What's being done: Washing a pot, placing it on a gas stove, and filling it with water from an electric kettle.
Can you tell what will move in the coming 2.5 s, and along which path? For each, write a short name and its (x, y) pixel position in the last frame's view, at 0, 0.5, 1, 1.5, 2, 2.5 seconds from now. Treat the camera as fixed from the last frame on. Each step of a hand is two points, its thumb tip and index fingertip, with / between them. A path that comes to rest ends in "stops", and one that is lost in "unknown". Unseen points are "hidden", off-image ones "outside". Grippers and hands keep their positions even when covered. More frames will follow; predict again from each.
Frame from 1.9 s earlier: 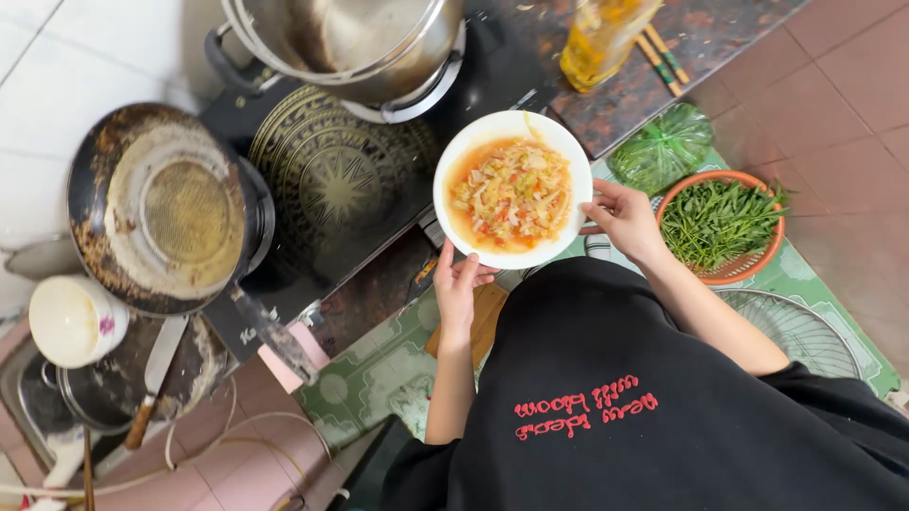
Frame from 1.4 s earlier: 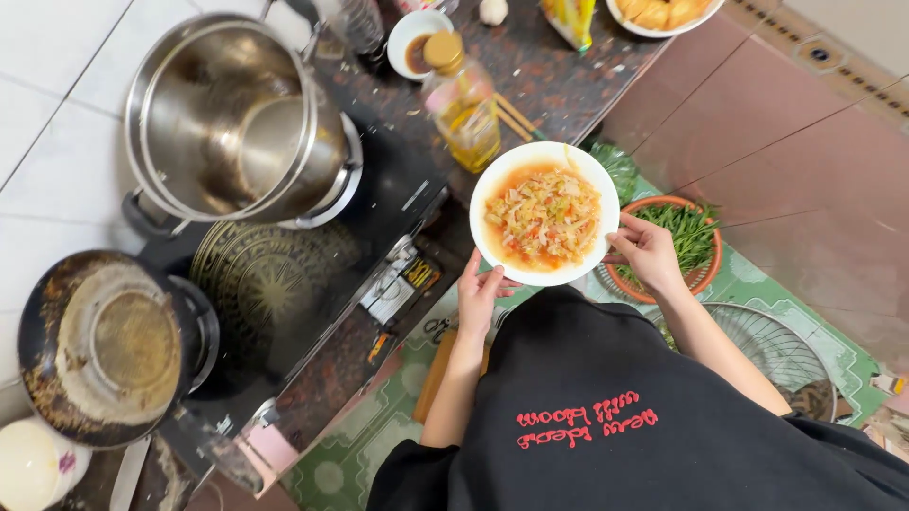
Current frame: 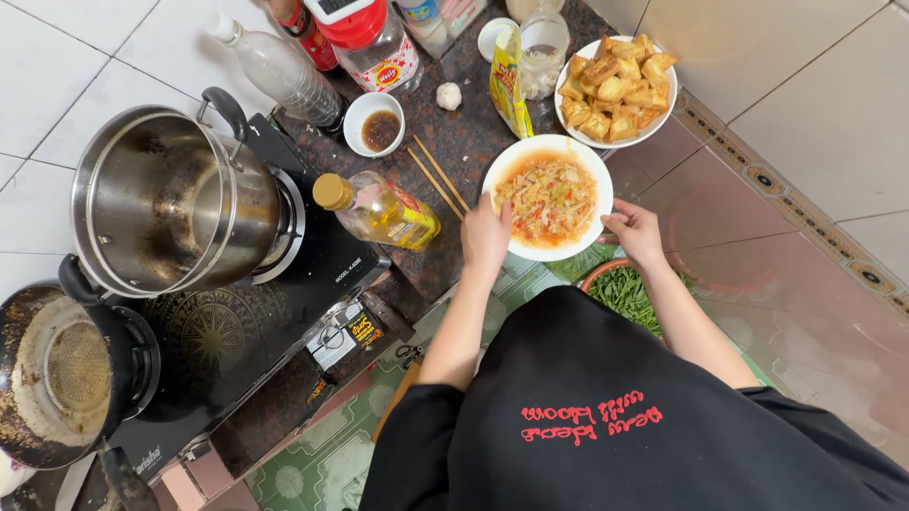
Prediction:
white plate of stir-fried cabbage: (548, 197) (544, 199) (528, 191) (514, 169) stops
yellow seasoning packet: (508, 85) (476, 51) (473, 8) (465, 45) (465, 45) hidden
left hand: (509, 204)/(490, 195) (465, 66)/(466, 55) (443, 11)/outside (496, 235)/(493, 236) (368, 337)/(367, 348) (354, 322)/(359, 333)
right hand: (604, 216)/(601, 200) (601, 217)/(599, 201) (586, 206)/(586, 191) (567, 194)/(568, 184) (469, 298)/(476, 286) (443, 320)/(446, 315)

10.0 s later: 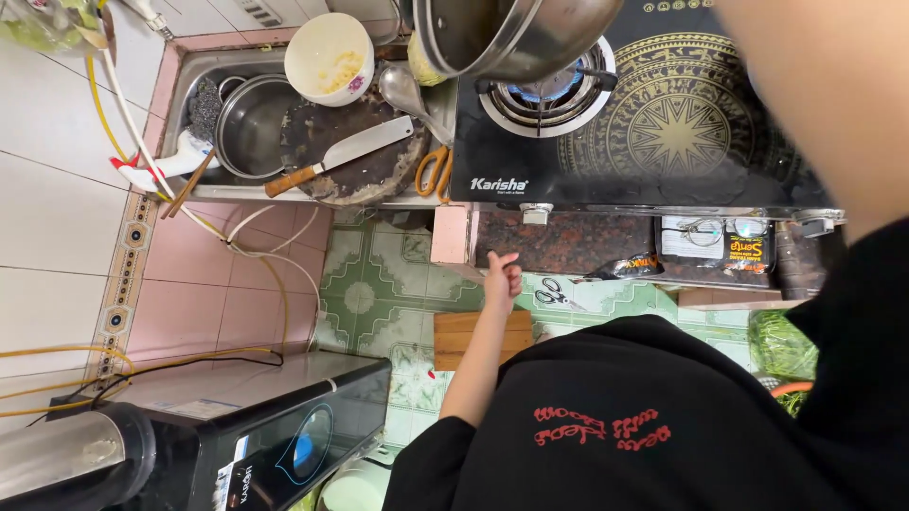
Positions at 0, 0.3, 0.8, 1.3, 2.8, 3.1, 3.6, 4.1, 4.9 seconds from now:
large steel pot with black handles: hidden hidden hidden (555, 33) (592, 47) (585, 63) stops
left hand: (492, 252)/(516, 255) (477, 267)/(499, 269) (475, 283)/(493, 286) (483, 280)/(496, 287) outside/(558, 1) (604, 129)/(591, 69) (733, 307)/(735, 294) (730, 328)/(730, 316) (690, 311)/(688, 298)

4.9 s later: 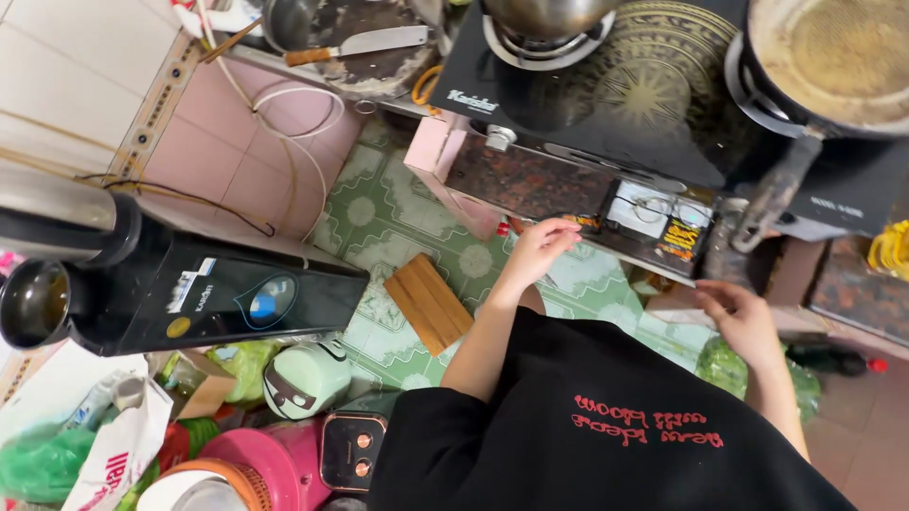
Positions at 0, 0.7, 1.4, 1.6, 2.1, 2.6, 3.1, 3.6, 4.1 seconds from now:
metal ladle: (431, 5) (436, 7) (427, 13) (428, 19) (424, 24) (437, 35) (437, 35) hidden hidden
steel electric kettle: (50, 213) (50, 213) (50, 213) (50, 213) (50, 213) (50, 213) (50, 213) (21, 210) (45, 210)
left hand: (569, 234)/(575, 227) (451, 54)/(451, 71) (393, 59)/(398, 75) (392, 60)/(395, 75) (402, 51)/(410, 69) (369, 89)/(363, 80) (59, 239)/(49, 239) (1, 215)/(12, 225) (20, 227)/(33, 233)
right hand: (705, 295)/(703, 283) (547, 189)/(551, 182) (663, 69)/(667, 64) (680, 33)/(684, 30) (639, 88)/(641, 85) (546, 121)/(548, 120) (402, 153)/(405, 152) (324, 147)/(327, 145) (328, 135)/(333, 134)

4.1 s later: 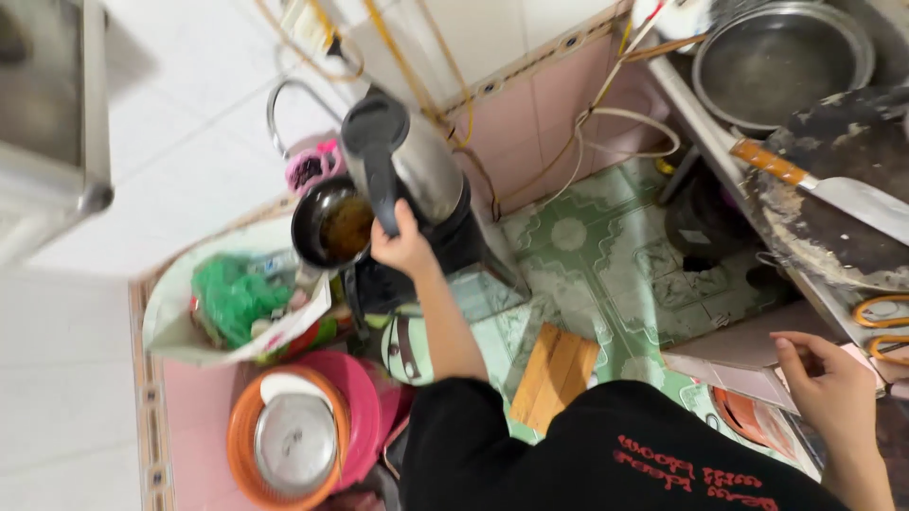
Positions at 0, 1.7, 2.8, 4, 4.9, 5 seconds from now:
steel electric kettle: (402, 159) outside outside outside outside outside
left hand: (398, 203)/(400, 210) outside outside outside unknown

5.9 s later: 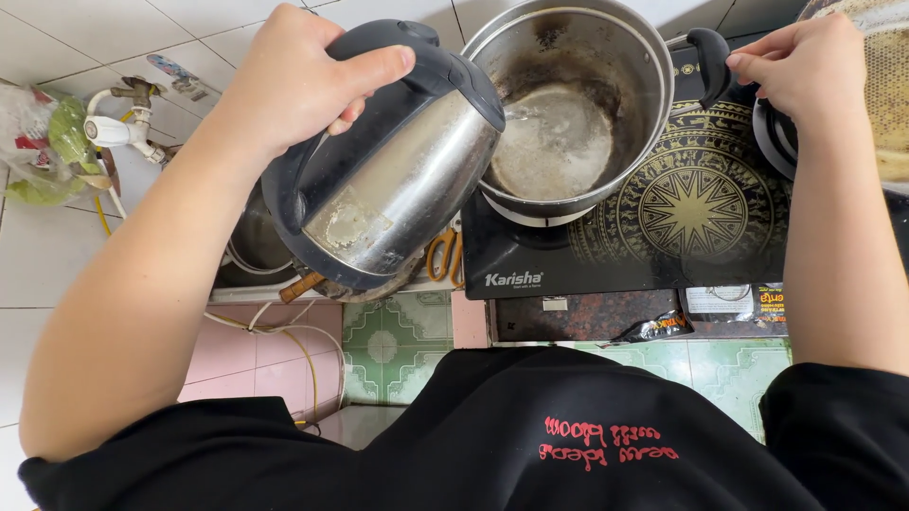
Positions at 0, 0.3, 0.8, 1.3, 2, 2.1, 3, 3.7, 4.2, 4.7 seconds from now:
left hand: (404, 63)/(371, 95) (404, 61)/(382, 86) (410, 59)/(391, 76) (416, 54)/(403, 61) (427, 50)/(409, 58) (430, 48)/(408, 57) (441, 46)/(391, 77) (444, 46)/(380, 80) (447, 44)/(392, 73) (452, 39)/(410, 64)

